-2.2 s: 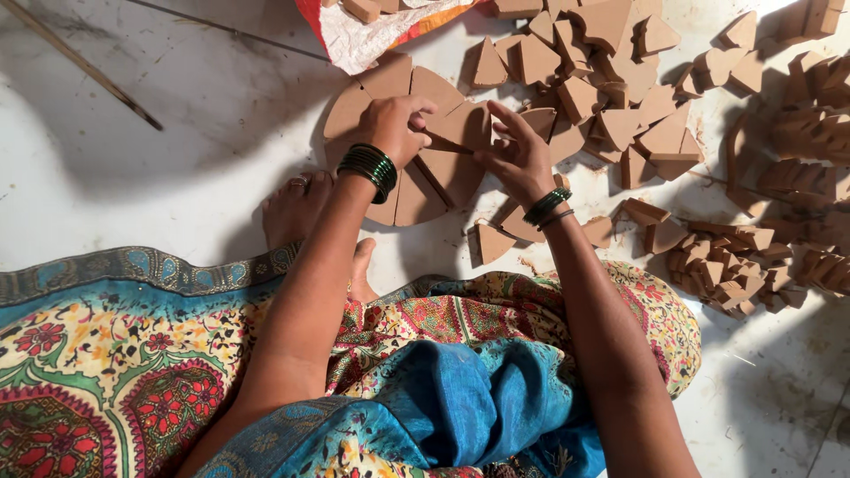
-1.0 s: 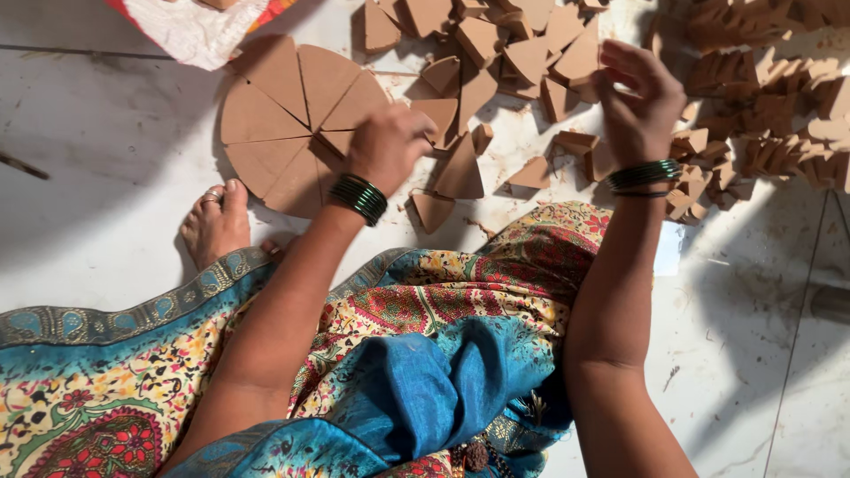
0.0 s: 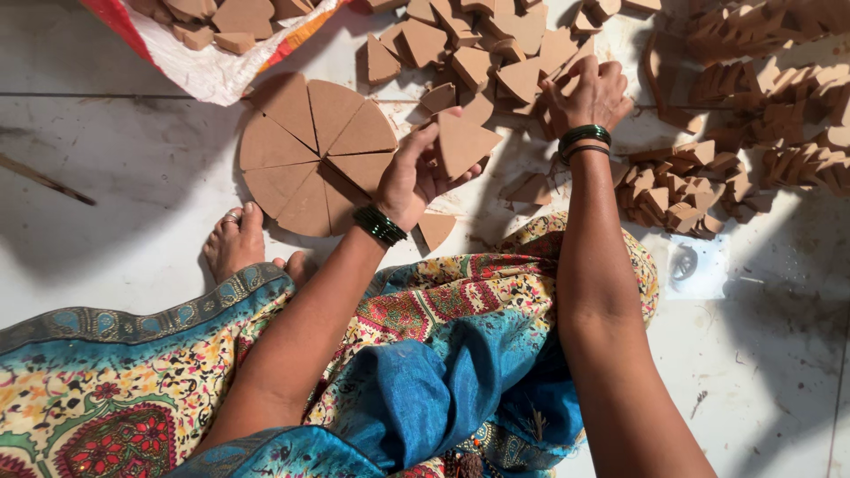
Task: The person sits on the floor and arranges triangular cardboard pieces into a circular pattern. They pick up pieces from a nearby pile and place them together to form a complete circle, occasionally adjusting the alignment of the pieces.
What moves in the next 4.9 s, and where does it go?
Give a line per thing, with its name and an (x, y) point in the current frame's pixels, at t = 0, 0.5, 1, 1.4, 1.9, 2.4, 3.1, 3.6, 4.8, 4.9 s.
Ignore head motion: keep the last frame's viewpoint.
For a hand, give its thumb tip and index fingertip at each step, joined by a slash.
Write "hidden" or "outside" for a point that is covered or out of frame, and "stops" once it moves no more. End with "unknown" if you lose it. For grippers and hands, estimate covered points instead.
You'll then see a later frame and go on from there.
brown cardboard wedge: (462, 142) (464, 149) (483, 71) (514, 96) (412, 86) (423, 133) (402, 139) (376, 128) (356, 194) (358, 195)
left hand: (431, 128)/(457, 113) (442, 135)/(457, 120) (463, 92)/(461, 53) (428, 137)/(423, 116) (373, 206)/(367, 189) (389, 212)/(351, 135) (383, 219)/(342, 132) (364, 169)/(335, 131) (338, 232)/(325, 162) (339, 232)/(325, 163)
right hand: (541, 83)/(575, 70) (567, 99)/(593, 61) (520, 84)/(522, 53) (529, 101)/(528, 73) (448, 85)/(440, 59) (446, 128)/(444, 112) (430, 133)/(435, 115) (401, 149)/(425, 99) (404, 213)/(422, 206) (401, 214)/(418, 206)

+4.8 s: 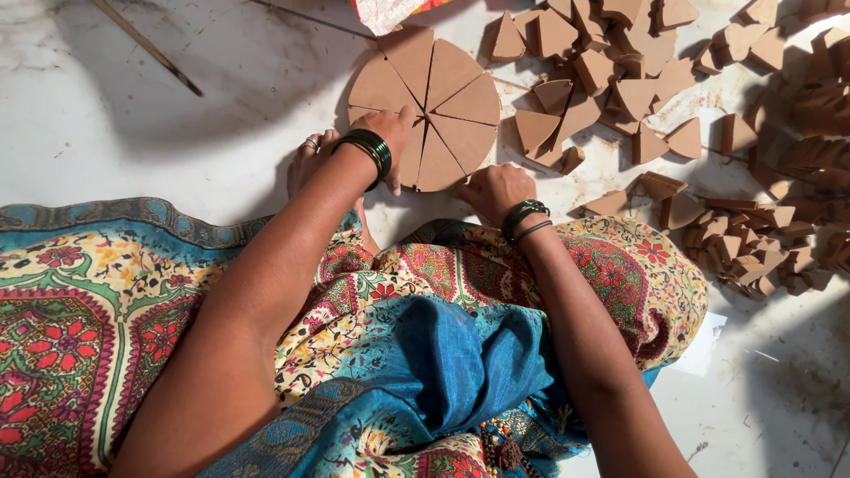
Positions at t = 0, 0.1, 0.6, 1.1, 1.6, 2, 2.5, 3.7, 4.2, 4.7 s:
left hand: (390, 193)/(398, 121) (391, 193)/(397, 121) (415, 197)/(397, 118) (428, 155)/(406, 102) (468, 178)/(454, 143) (483, 203)/(486, 172) (483, 225)/(501, 223) (513, 171)/(511, 139) (526, 179)/(526, 152) (552, 163)/(566, 105)
right hand: (460, 194)/(478, 191) (457, 193)/(474, 191) (450, 188)/(466, 186) (542, 131)/(554, 108) (531, 129)/(552, 104) (585, 117)/(640, 75) (674, 120)/(709, 70) (593, 113)/(628, 89) (625, 96)/(627, 87) (632, 99)/(632, 92)

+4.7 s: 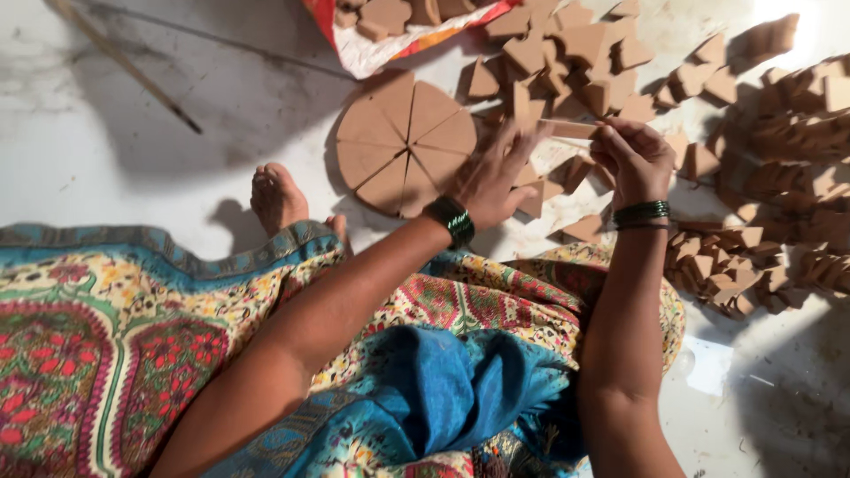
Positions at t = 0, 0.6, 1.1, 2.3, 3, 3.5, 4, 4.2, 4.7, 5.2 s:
brown cardboard wedge: (568, 129) (336, 141) (357, 153) (368, 164) stops
left hand: (531, 191)/(539, 138) (338, 133)/(339, 111) (349, 157)/(346, 141) (391, 106)/(364, 68) (521, 124)/(516, 111) (584, 78)/(618, 33) (547, 132)/(549, 90) (518, 140)/(515, 110) (513, 174)/(511, 136) (505, 148)/(497, 129)
right hand: (602, 133)/(601, 127) (517, 153)/(511, 140) (516, 153)/(509, 144) (510, 170)/(532, 128) (599, 97)/(631, 81) (581, 120)/(601, 90) (577, 117)/(591, 112) (570, 122)/(583, 98) (563, 109)/(585, 74) (570, 109)/(575, 69)

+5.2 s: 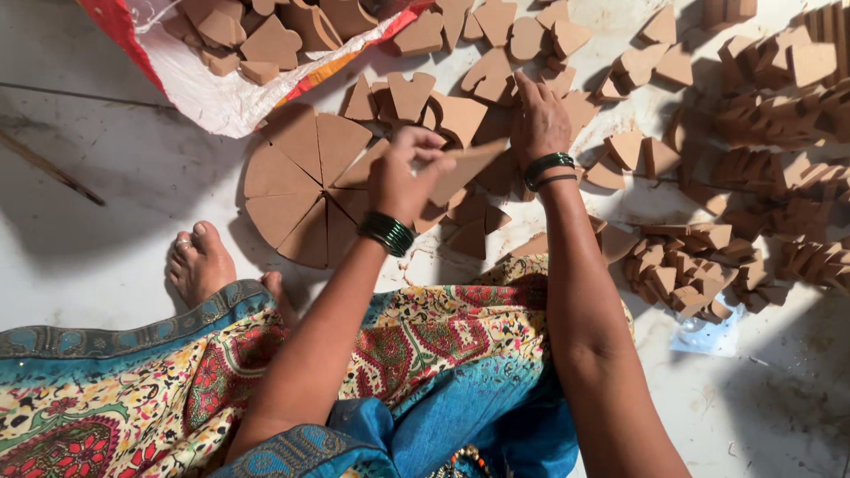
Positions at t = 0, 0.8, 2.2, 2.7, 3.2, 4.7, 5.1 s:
brown cardboard wedge: (465, 166) (491, 136) (290, 179) (292, 176) (295, 175) (275, 176) (275, 176)
left hand: (448, 164)/(436, 145) (486, 174)/(455, 123) (315, 155)/(311, 150) (306, 109)/(290, 95) (324, 128)/(288, 102) (469, 246)/(508, 224) (481, 177)/(470, 112)
right hand: (519, 109)/(516, 67) (530, 90)/(514, 95) (512, 124)/(510, 116) (507, 128)/(504, 118) (536, 113)/(533, 104) (607, 109)/(616, 99) (633, 115)/(634, 104)

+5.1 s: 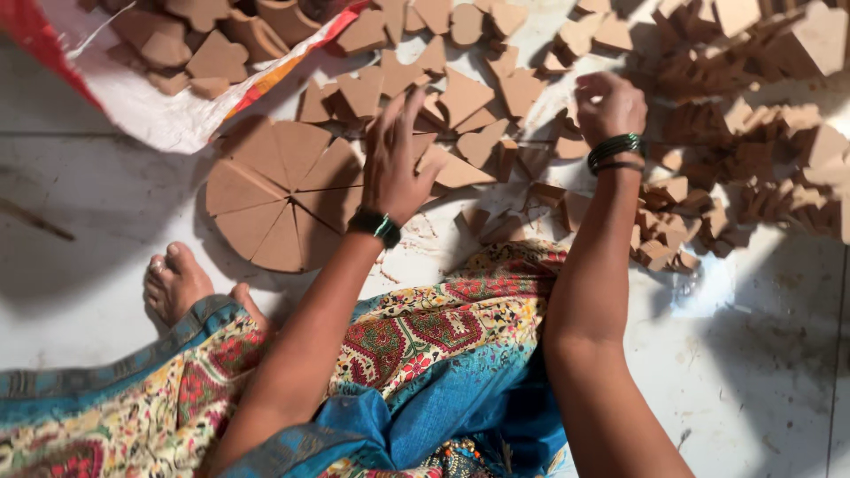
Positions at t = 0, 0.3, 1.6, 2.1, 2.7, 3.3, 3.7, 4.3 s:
brown cardboard wedge: (454, 169) (454, 169) (454, 169) (463, 181) (471, 174) (427, 136) (420, 120) (434, 157)
brown cardboard wedge: hidden hidden hidden hidden hidden (603, 72) (489, 76) (465, 143)
left hand: (444, 164)/(422, 102) (454, 228)/(470, 171) (464, 212)/(468, 177) (465, 191)/(451, 161) (472, 194)/(445, 171) (421, 144)/(432, 142) (423, 133)/(441, 135) (421, 158)/(436, 135)
right hand: (582, 86)/(582, 75) (624, 108)/(627, 89) (557, 105)/(570, 92) (587, 135)/(588, 125) (626, 117)/(656, 83) (585, 92)/(617, 76) (481, 121)/(482, 91) (478, 145)/(476, 129)

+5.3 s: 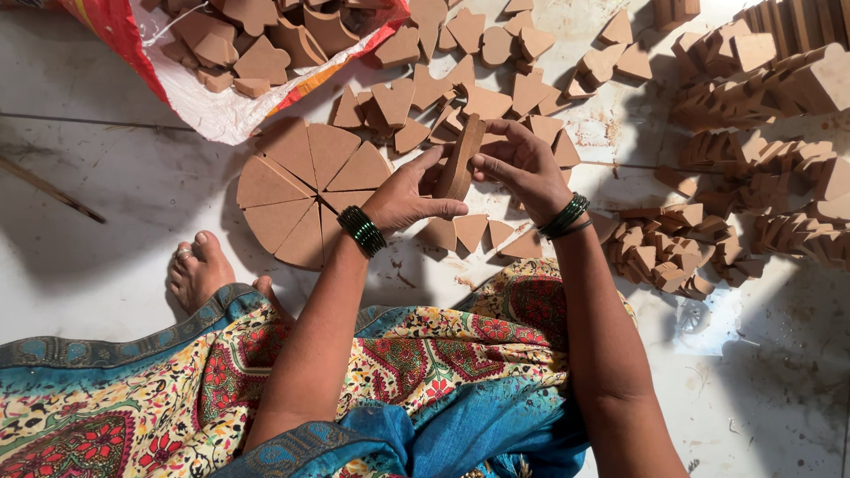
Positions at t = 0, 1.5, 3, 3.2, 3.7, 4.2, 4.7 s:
brown cardboard wedge: (456, 159) (444, 173) (342, 204) (322, 236) (289, 226) stops
brown cardboard wedge: (467, 157) (452, 177) hidden hidden hidden hidden hidden
left hand: (465, 212)/(464, 148) (427, 199)/(444, 143) (336, 224)/(341, 186) (314, 232)/(323, 220) (397, 230)/(404, 197) (493, 161)/(510, 77) (487, 177)/(491, 162)
right hand: (482, 157)/(481, 129) (420, 221)/(468, 114) (443, 189)/(490, 109) (454, 195)/(477, 131) (548, 141)/(557, 123) (567, 132)/(575, 118) (581, 124)/(585, 111)

